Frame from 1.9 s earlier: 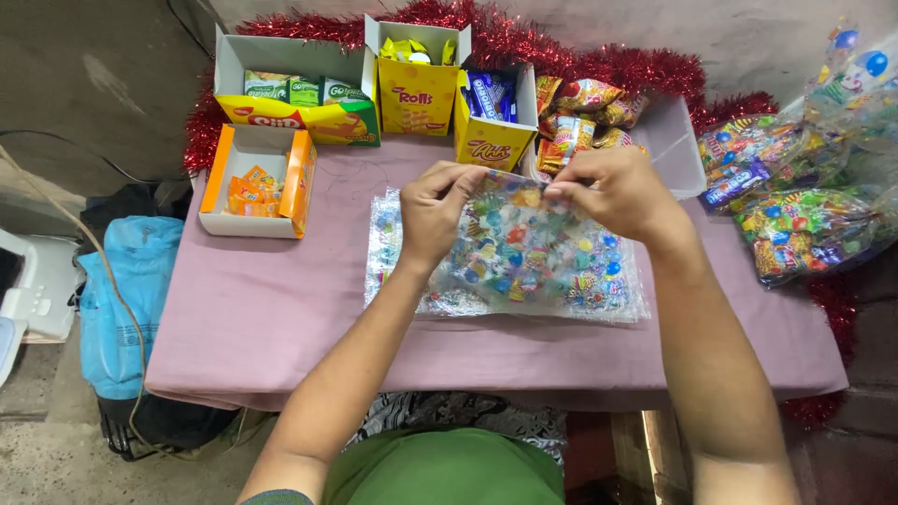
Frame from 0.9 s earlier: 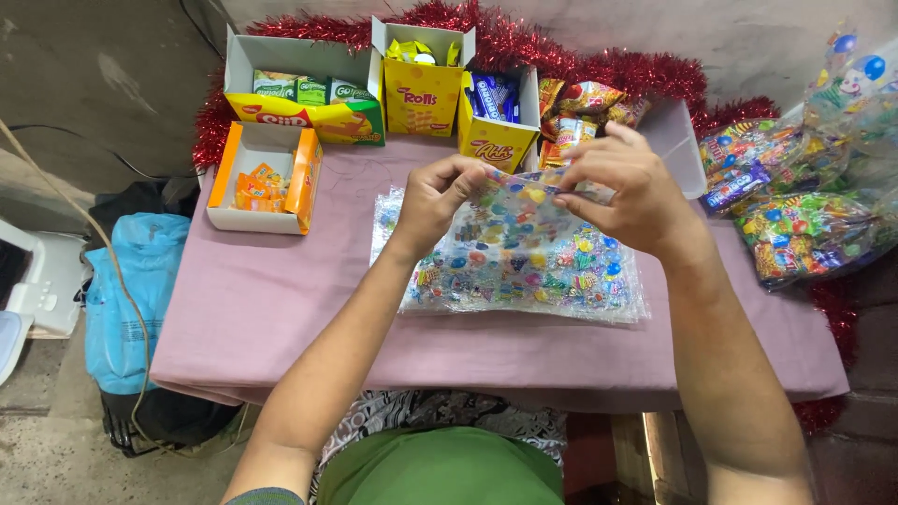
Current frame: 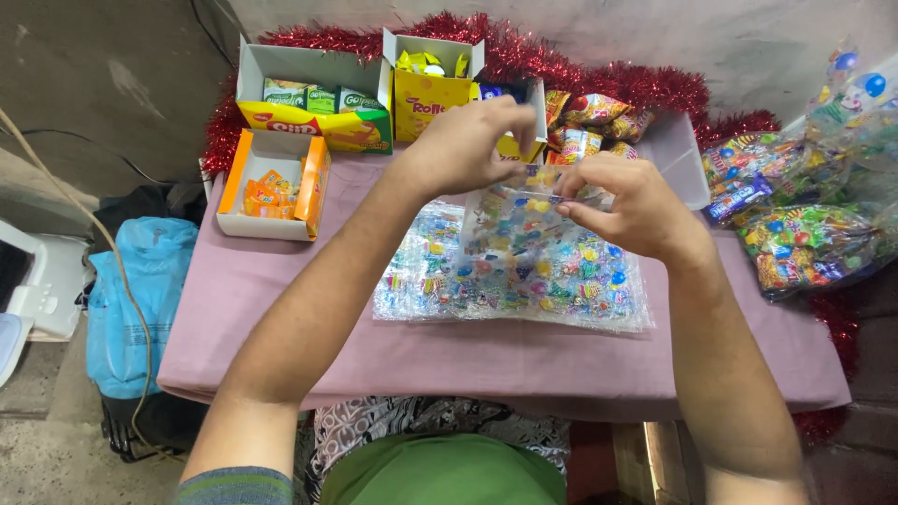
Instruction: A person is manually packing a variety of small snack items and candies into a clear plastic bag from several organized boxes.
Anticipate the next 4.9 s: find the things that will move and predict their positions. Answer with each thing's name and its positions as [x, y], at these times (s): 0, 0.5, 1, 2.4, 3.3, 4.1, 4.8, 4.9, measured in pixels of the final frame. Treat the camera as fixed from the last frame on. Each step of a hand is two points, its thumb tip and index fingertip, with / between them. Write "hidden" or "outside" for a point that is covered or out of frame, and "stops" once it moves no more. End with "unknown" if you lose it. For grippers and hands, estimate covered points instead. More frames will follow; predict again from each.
clear balloon-print plastic bag: [516, 224] [505, 204] [495, 201] [498, 198] [516, 215] [513, 201] [532, 192] [531, 190]
small orange candy packet: hidden hidden hidden [322, 112] [517, 166] [478, 225] hidden hidden
left hand: [524, 173]/[522, 155] [496, 164]/[519, 109] [284, 188]/[294, 178] [355, 141]/[319, 119] [497, 161]/[514, 161] [531, 143]/[534, 110] [504, 228]/[512, 210] [504, 234]/[510, 209]
right hand: [558, 208]/[567, 204] [540, 206]/[549, 199] [534, 204]/[534, 200] [532, 207]/[533, 188] [547, 202]/[549, 189] [552, 194]/[551, 186] [567, 185]/[574, 183] [566, 185]/[572, 180]

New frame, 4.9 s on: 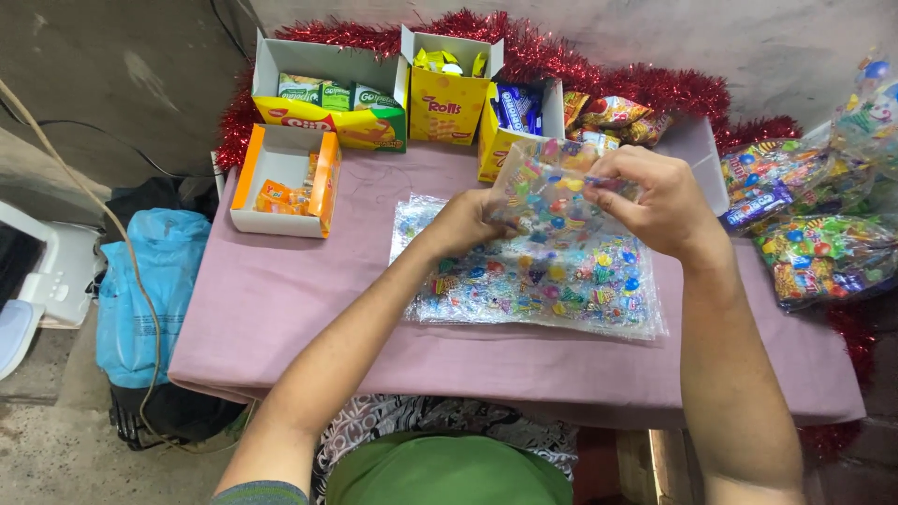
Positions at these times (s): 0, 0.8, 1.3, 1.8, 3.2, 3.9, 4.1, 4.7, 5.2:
clear balloon-print plastic bag: [547, 196] [525, 203] [519, 207] [507, 205] [516, 208] [507, 196] [503, 192] [514, 204] [505, 194]
dark green snack packet: [373, 98] [373, 98] [373, 98] [377, 39] [540, 177] [525, 181] [513, 179] [503, 197] [494, 212]
left hand: [517, 239]/[524, 214] [359, 91]/[349, 97] [347, 105]/[339, 92] [353, 24]/[352, 29] [500, 256]/[485, 180] [494, 236]/[484, 213] stops
right hand: [584, 192]/[591, 188] [562, 204]/[569, 194] [556, 205]/[559, 193] [542, 204]/[544, 190] [554, 175]/[548, 166] [544, 178]/[541, 175] [531, 187]/[531, 183] [518, 196]/[514, 197] [512, 203]/[507, 184]

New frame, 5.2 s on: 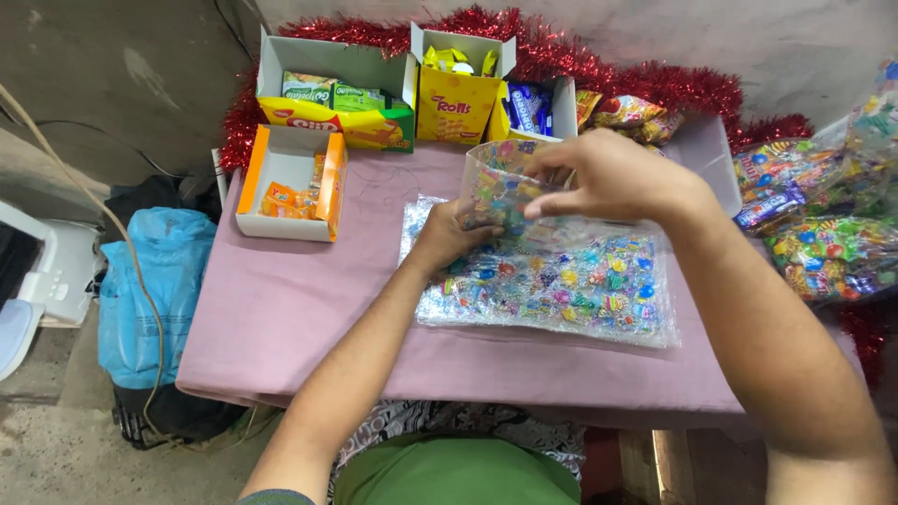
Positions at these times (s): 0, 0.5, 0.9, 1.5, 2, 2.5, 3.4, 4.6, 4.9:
blue wrapped snack bar: hidden hidden hidden [520, 102] [539, 100] [581, 116] [561, 205] [552, 227] [545, 230]
left hand: [505, 237]/[498, 212] [501, 231]/[492, 204] [498, 228]/[489, 193] [498, 235]/[493, 200] [498, 235]/[492, 202] [498, 232]/[493, 198] [501, 233]/[495, 206] [505, 239]/[497, 212] [502, 239]/[496, 214]
right hand: [526, 207]/[520, 187] [583, 169]/[582, 157] [574, 118]/[568, 114] [511, 113]/[517, 81] [534, 97]/[536, 79] [592, 108]/[583, 92] [582, 180]/[570, 186] [547, 223]/[580, 211] [532, 217]/[540, 193]

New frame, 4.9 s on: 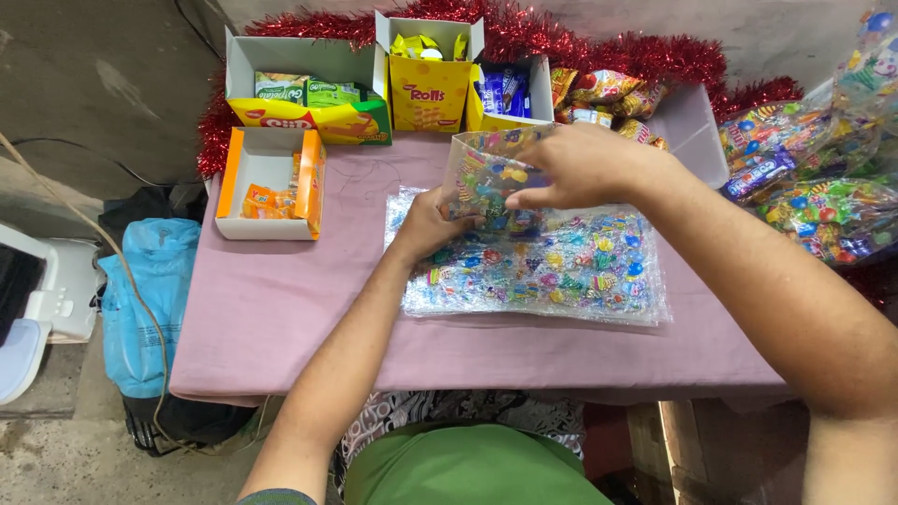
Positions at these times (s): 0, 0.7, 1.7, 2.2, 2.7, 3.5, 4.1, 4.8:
yellow wrapped wafer roll: hidden hidden [431, 47] [417, 44] [464, 54] [585, 79] [531, 169] [520, 190]
left hand: [486, 226]/[478, 200] [487, 224]/[477, 199] [475, 211]/[470, 186] stops
right hand: [508, 200]/[517, 175] [525, 184]/[544, 183] [427, 41]/[436, 39] [427, 30]/[425, 38] unknown

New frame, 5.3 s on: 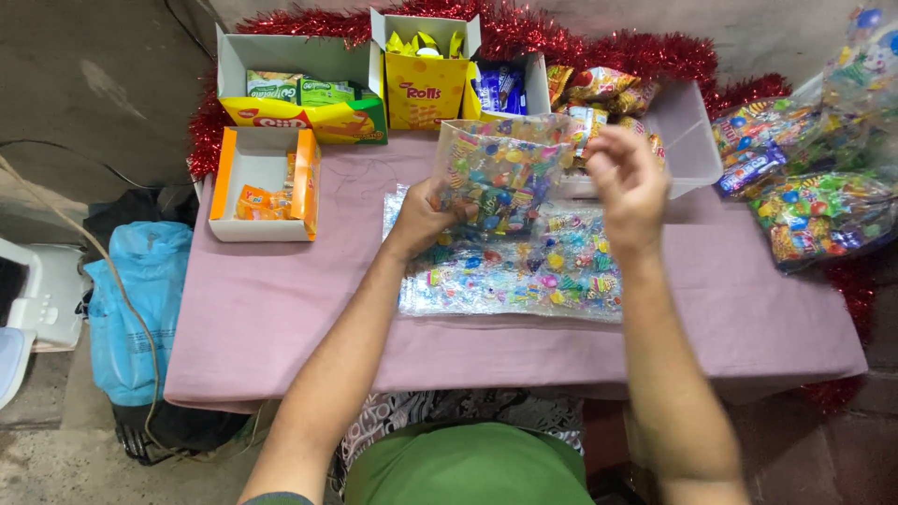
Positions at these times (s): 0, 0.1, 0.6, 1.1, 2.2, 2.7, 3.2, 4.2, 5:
clear balloon-print plastic bag: [501, 175] [502, 173] [498, 167] [505, 185] [511, 188] [505, 191] stops
blue wrapped snack bar: [522, 209] [522, 208] [537, 194] [531, 212] [535, 207] [532, 218] [533, 216] [530, 227] hidden
red and orange snack packet: [599, 83] [599, 83] [599, 83] [599, 83] [599, 83] [599, 83] [626, 54] [535, 128] [499, 173]
left hand: [482, 209]/[475, 186] [482, 208]/[475, 185] [486, 206]/[479, 185] [491, 205]/[479, 219] [480, 198]/[479, 194] [467, 197]/[475, 184] [465, 195]/[477, 186] [470, 199]/[480, 198] [468, 192]/[482, 205]
right hand: [594, 150]/[601, 125] [564, 188]/[586, 150] [505, 214]/[527, 170] [496, 224]/[511, 196] [550, 199]/[556, 189] [612, 101]/[634, 49] [640, 46]/[645, 46] [529, 147]/[530, 112] [505, 159]/[494, 161]

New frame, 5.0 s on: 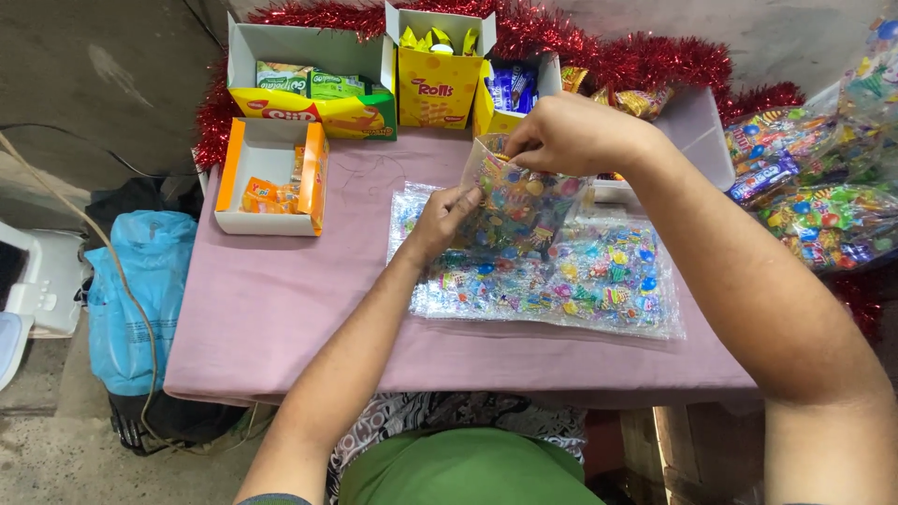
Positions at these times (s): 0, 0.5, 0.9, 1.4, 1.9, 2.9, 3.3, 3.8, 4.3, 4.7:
clear balloon-print plastic bag: [519, 198] [520, 201] [516, 202] [517, 202] [515, 184] [529, 191] [553, 184] [564, 132] [517, 194] [504, 212]
red and orange snack packet: [511, 174] [501, 190] [496, 200] [495, 212] [491, 194] [501, 204] [521, 190] hidden hidden hidden
left hand: [478, 192]/[491, 206] [480, 191]/[486, 216] [480, 191]/[485, 215] [481, 187]/[486, 216] [510, 227]/[495, 181] [512, 232]/[503, 190] [494, 203]/[492, 164] [492, 182]/[497, 157] [471, 190]/[461, 160] [469, 206]/[442, 168]
right hand: [517, 161]/[506, 162] [527, 165]/[513, 174] [515, 166]/[507, 174] [502, 141]/[497, 165] [539, 171]/[530, 172] [579, 187]/[583, 165] [572, 154]/[582, 147] [625, 118]/[634, 113] [590, 172]/[588, 186] [573, 185]/[569, 203]

